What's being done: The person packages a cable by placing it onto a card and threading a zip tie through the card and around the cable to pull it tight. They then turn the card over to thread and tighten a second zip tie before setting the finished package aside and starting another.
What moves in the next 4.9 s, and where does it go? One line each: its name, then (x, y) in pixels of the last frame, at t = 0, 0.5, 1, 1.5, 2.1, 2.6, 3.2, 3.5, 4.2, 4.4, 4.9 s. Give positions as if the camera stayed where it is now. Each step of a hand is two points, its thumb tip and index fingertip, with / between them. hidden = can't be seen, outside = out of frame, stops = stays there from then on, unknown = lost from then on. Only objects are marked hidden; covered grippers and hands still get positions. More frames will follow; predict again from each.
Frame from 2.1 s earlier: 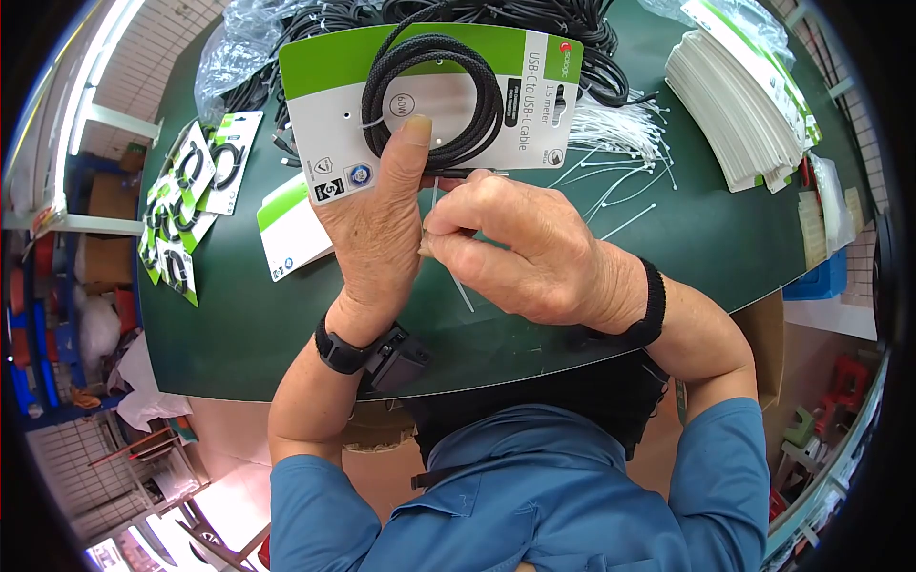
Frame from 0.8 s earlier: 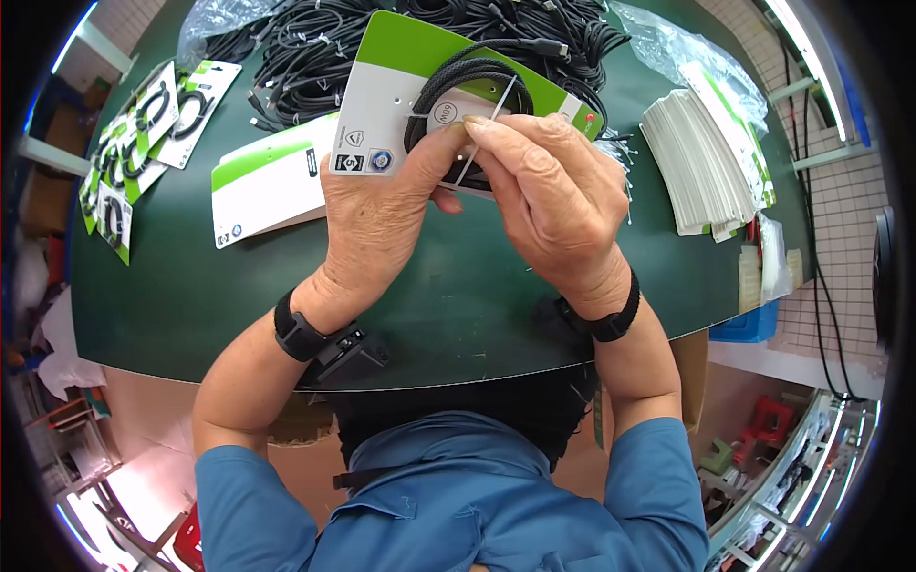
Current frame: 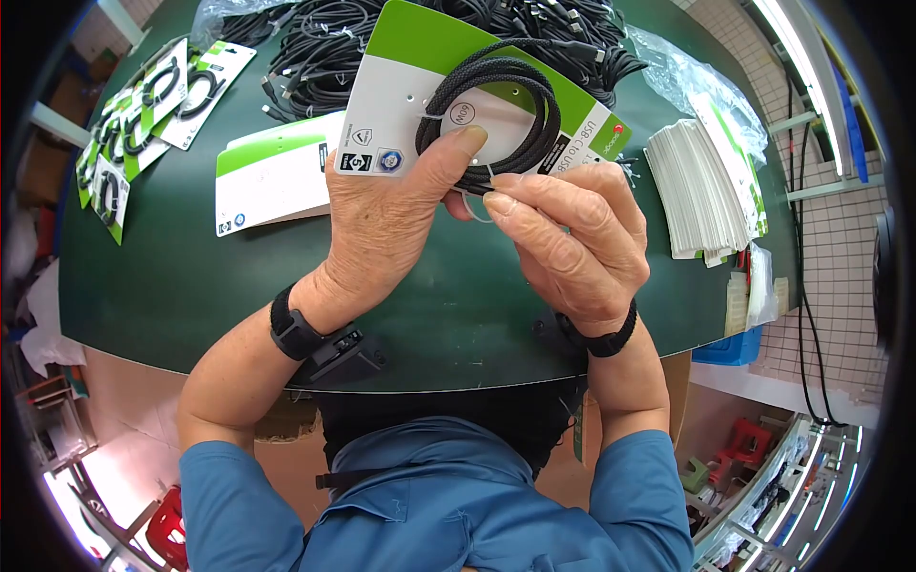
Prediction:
green and white packaging card: (472, 100) (471, 99) (473, 100) (478, 103) (481, 111) (483, 125) (512, 170) (513, 176) (512, 223) (503, 207) (480, 113)
coiled black cable: (488, 114) (487, 115) (489, 114) (499, 122) (493, 122) (494, 128) (510, 169) (510, 175) (492, 234) (482, 220) (462, 121)
white zip tie: (475, 203) (474, 203) (472, 204) (479, 214) (467, 205) (471, 187) (453, 222) (454, 225) (510, 174) (519, 178) (501, 183)
left hand: (480, 133)/(462, 106) (481, 132)/(461, 105) (478, 133)/(461, 108) (485, 154)/(475, 133) (479, 145)/(469, 132) (481, 139)/(462, 109) (490, 179)/(473, 128) (491, 183)/(473, 139) (498, 211)/(501, 182) (489, 208)/(492, 183) (462, 140)/(454, 113)
right hand: (500, 217)/(494, 197) (497, 203)/(487, 201) (498, 219)/(487, 198) (502, 190)/(492, 186) (492, 197)/(489, 189) (599, 142)/(611, 132) (556, 222)/(532, 181) (556, 228)/(538, 183) (523, 157)/(520, 151) (547, 153)/(547, 164) (598, 113)/(585, 93)

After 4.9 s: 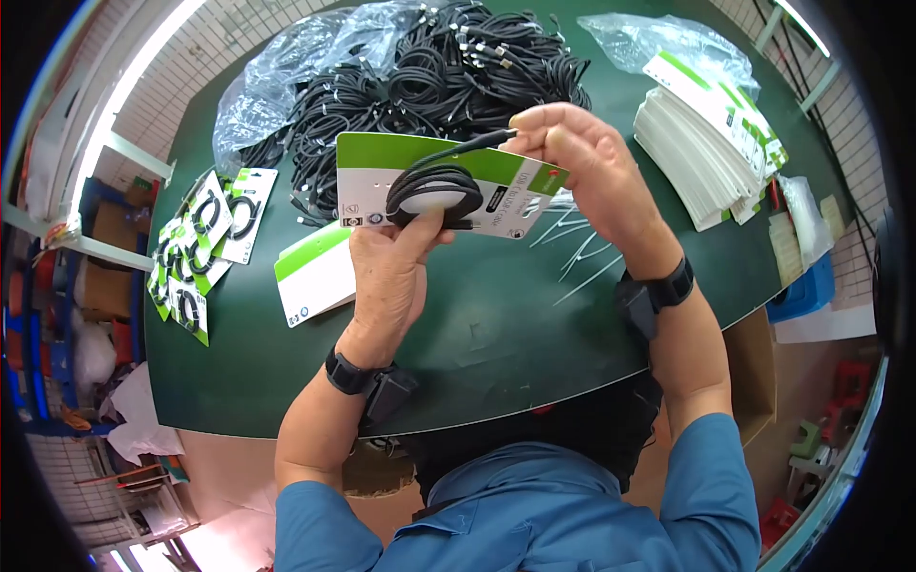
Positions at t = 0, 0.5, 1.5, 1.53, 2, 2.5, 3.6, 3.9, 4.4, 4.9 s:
green and white packaging card: (447, 183) (474, 209) (492, 249) (492, 249) (483, 234) (481, 237) (500, 235) (513, 245) stops
coiled black cable: (435, 194) (463, 216) (479, 255) (479, 255) (481, 243) (479, 245) (482, 245) (492, 255) stops
white zip tie: (479, 234) (474, 241) (482, 277) (482, 277) (477, 260) (475, 261) hidden hidden hidden hidden
white zip tie: hidden hidden hidden hidden hidden hidden hidden hidden (531, 174) (532, 144)
left hand: (438, 211)/(428, 190) (422, 197)/(387, 159) (451, 243)/(460, 233) (452, 244)/(460, 233) (456, 237)/(455, 230) (454, 240)/(451, 238) (451, 239)/(449, 240) (459, 248)/(459, 247) (459, 253)/(461, 250) (462, 249)/(456, 256)
right hand: (526, 145)/(514, 131) (520, 190)/(519, 169) (511, 229)/(515, 217) (511, 229)/(515, 217) (509, 225)/(512, 213) (508, 227)/(514, 216) (565, 189)/(561, 185) (560, 183)/(558, 183) (553, 175)/(551, 171) (551, 161)/(548, 160)

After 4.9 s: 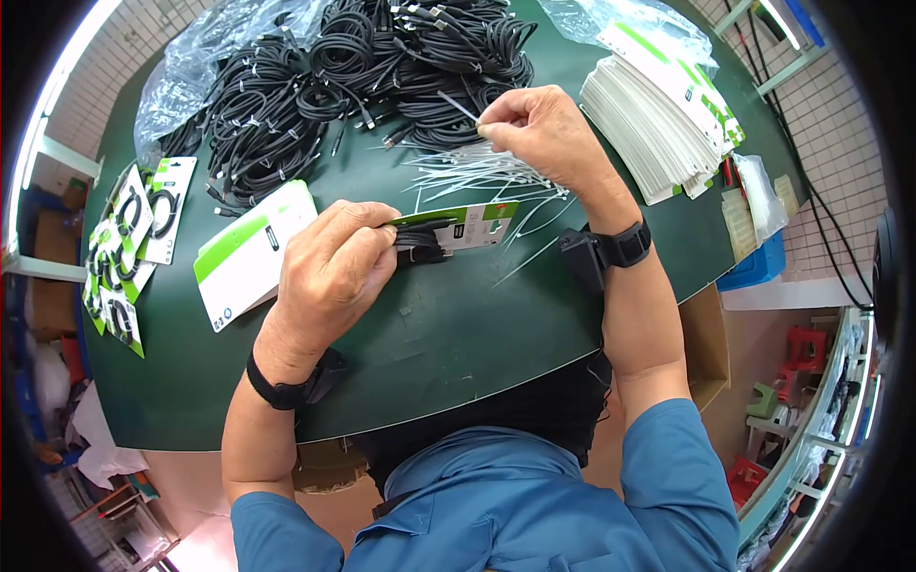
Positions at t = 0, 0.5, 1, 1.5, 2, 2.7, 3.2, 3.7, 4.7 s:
green and white packaging card: (441, 230) (441, 232) (441, 231) (440, 233) (458, 255) (453, 253) (455, 252) (456, 252) (449, 244)
coiled black cable: (417, 243) (417, 245) (417, 241) (415, 246) (430, 264) (427, 264) (429, 263) (430, 263) (426, 254)
white zip tie: (467, 113) (481, 99) (469, 95) (481, 156) (442, 169) (447, 150) (451, 138) (451, 121) (422, 134)
left hand: (386, 234)/(379, 244) (387, 234)/(380, 245) (389, 236)/(376, 244) (388, 239)/(372, 248) (400, 259)/(394, 259) (398, 257)/(392, 257) (401, 258)/(392, 257) (399, 258)/(393, 260) (397, 251)/(391, 248)
right hand: (488, 131)/(485, 130) (482, 108)/(483, 109) (478, 113)/(480, 110) (476, 124)/(474, 125) (448, 118)/(443, 116) (428, 234)/(417, 225) (434, 154)/(450, 140) (434, 147)/(444, 145) (428, 162)/(420, 154)

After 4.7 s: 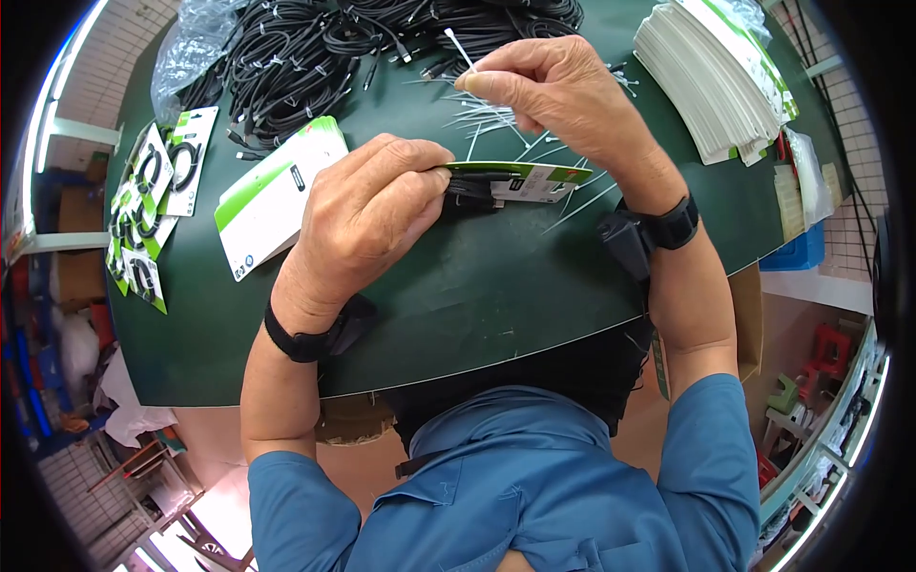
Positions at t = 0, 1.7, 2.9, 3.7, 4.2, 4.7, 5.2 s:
green and white packaging card: (498, 180) (493, 178) (493, 178) (503, 178) (510, 179) (482, 165) (438, 192)
coiled black cable: (471, 190) (473, 191) (472, 190) (479, 194) (484, 191) (456, 183) (397, 186)
white zip tie: (467, 60) hidden (455, 100) (454, 213) (449, 223) (415, 157) (423, 174)
left hand: (437, 187)/(431, 182) (429, 182)/(434, 180) (440, 185)/(429, 186) (438, 185)/(435, 184) (434, 185)/(438, 186) (412, 185)/(409, 173) (405, 178)/(399, 164)

